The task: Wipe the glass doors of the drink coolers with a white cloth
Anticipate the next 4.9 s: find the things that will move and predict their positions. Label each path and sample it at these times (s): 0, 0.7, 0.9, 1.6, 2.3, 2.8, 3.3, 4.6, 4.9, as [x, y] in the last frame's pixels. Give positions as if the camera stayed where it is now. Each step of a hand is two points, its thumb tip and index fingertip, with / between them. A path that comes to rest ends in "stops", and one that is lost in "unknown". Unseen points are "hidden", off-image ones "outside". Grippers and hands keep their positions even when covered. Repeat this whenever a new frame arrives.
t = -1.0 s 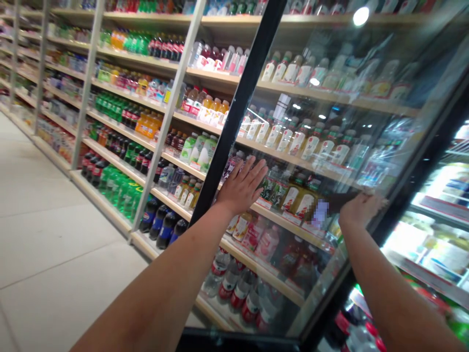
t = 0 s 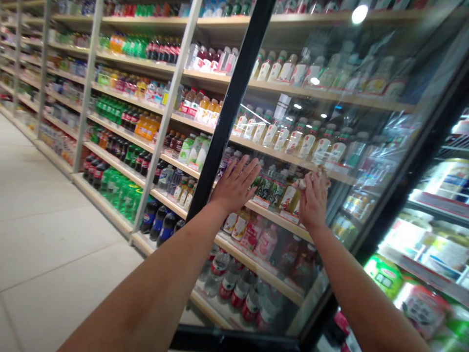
white cloth: [314, 181] [345, 224] [329, 209] [318, 124] [289, 175] [298, 174] [363, 186] [341, 223] [346, 222]
right hand: [302, 191]/[305, 175] [335, 225]/[348, 215] [318, 211]/[331, 199] [306, 132]/[307, 116] [277, 192]/[276, 175] [287, 189]/[285, 174] [355, 188]/[363, 177] [332, 230]/[340, 217] [339, 219]/[354, 211]

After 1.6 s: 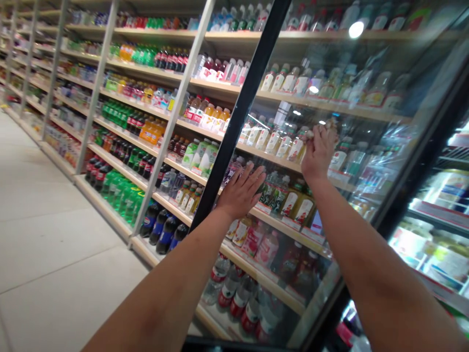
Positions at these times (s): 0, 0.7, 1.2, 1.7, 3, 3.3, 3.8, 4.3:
white cloth: [320, 134] [293, 182] [301, 181] [364, 194] [343, 230] [348, 229] [264, 223] [318, 173]
right hand: [309, 141]/[310, 126] [280, 198]/[280, 182] [291, 196]/[288, 181] [357, 196]/[363, 186] [334, 237]/[342, 224] [341, 226]/[355, 219] [263, 236]/[255, 226] [307, 181]/[312, 163]

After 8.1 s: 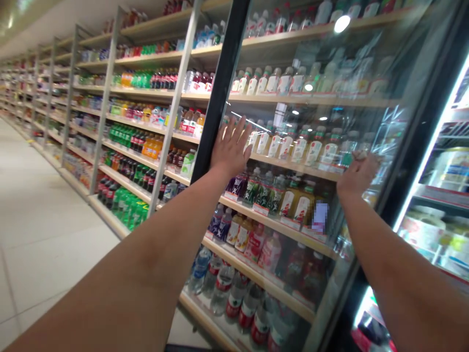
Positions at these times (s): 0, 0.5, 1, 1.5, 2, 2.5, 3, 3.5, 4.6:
white cloth: [364, 159] [306, 187] [282, 214] [368, 155] [331, 240] [338, 241] [309, 235] [279, 228] [305, 135]
right hand: [361, 161]/[367, 151] [296, 198]/[298, 181] [283, 229]/[273, 219] [363, 161]/[375, 153] [319, 247]/[329, 233] [327, 247]/[340, 232] unknown

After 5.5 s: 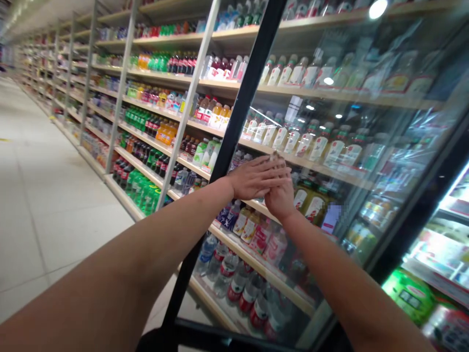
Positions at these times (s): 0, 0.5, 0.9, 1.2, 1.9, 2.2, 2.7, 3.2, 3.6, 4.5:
white cloth: [278, 168] [282, 183] [283, 182] [294, 112] [259, 160] [246, 202] [276, 99] [279, 124] [273, 149] [288, 139]
left hand: [269, 188]/[287, 178] [267, 189]/[288, 192] [273, 198]/[286, 193] [279, 129]/[299, 123] [254, 178]/[270, 164] [236, 217]/[257, 208] [270, 127]/[290, 104] [275, 146]/[293, 131] [265, 167]/[285, 158] [279, 154]/[296, 147]
right hand: [265, 183]/[262, 168] [304, 203]/[315, 184] [306, 204]/[316, 188] [306, 205]/[316, 188] [306, 205]/[314, 189] [306, 205]/[314, 189] [306, 206]/[314, 190] [313, 198]/[319, 179] [354, 138]/[367, 123] [352, 142]/[367, 125]

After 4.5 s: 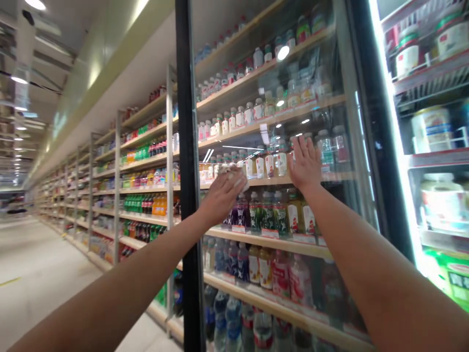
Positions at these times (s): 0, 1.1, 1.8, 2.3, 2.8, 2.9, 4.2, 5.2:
white cloth: [234, 179] [237, 217] [224, 148] [264, 239] [222, 150] [236, 162] [254, 201] [211, 160]
left hand: [233, 193]/[245, 181] [233, 230]/[248, 220] [239, 159]/[238, 144] [259, 258]/[274, 251] [240, 163]/[239, 147] [248, 174]/[250, 159] [258, 220]/[268, 206] [226, 168]/[221, 154]
right hand: [288, 155]/[292, 138] [290, 154]/[294, 139] [290, 157]/[293, 140] [296, 163]/[295, 147] [298, 165]/[295, 148] [298, 165]/[295, 148] [299, 172]/[296, 154] [298, 169]/[295, 153]

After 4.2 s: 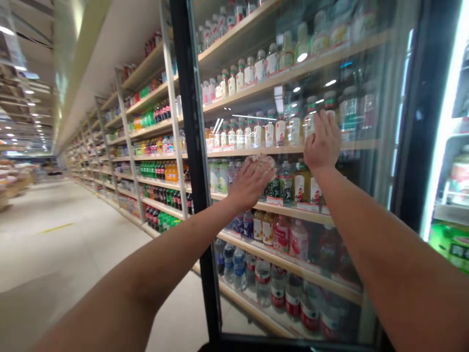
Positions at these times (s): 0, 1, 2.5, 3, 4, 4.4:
white cloth: [260, 166] [215, 120] [257, 180] [274, 145] [269, 149] [268, 154]
left hand: [263, 185]/[275, 172] [231, 130]/[226, 113] [256, 195]/[269, 181] [270, 157]/[281, 140] [239, 156]/[233, 132] [238, 156]/[232, 133]
right hand: [313, 136]/[313, 115] [313, 134]/[312, 114] [310, 133]/[312, 113] [306, 137]/[306, 115] [265, 165]/[253, 153] [259, 165]/[253, 143]

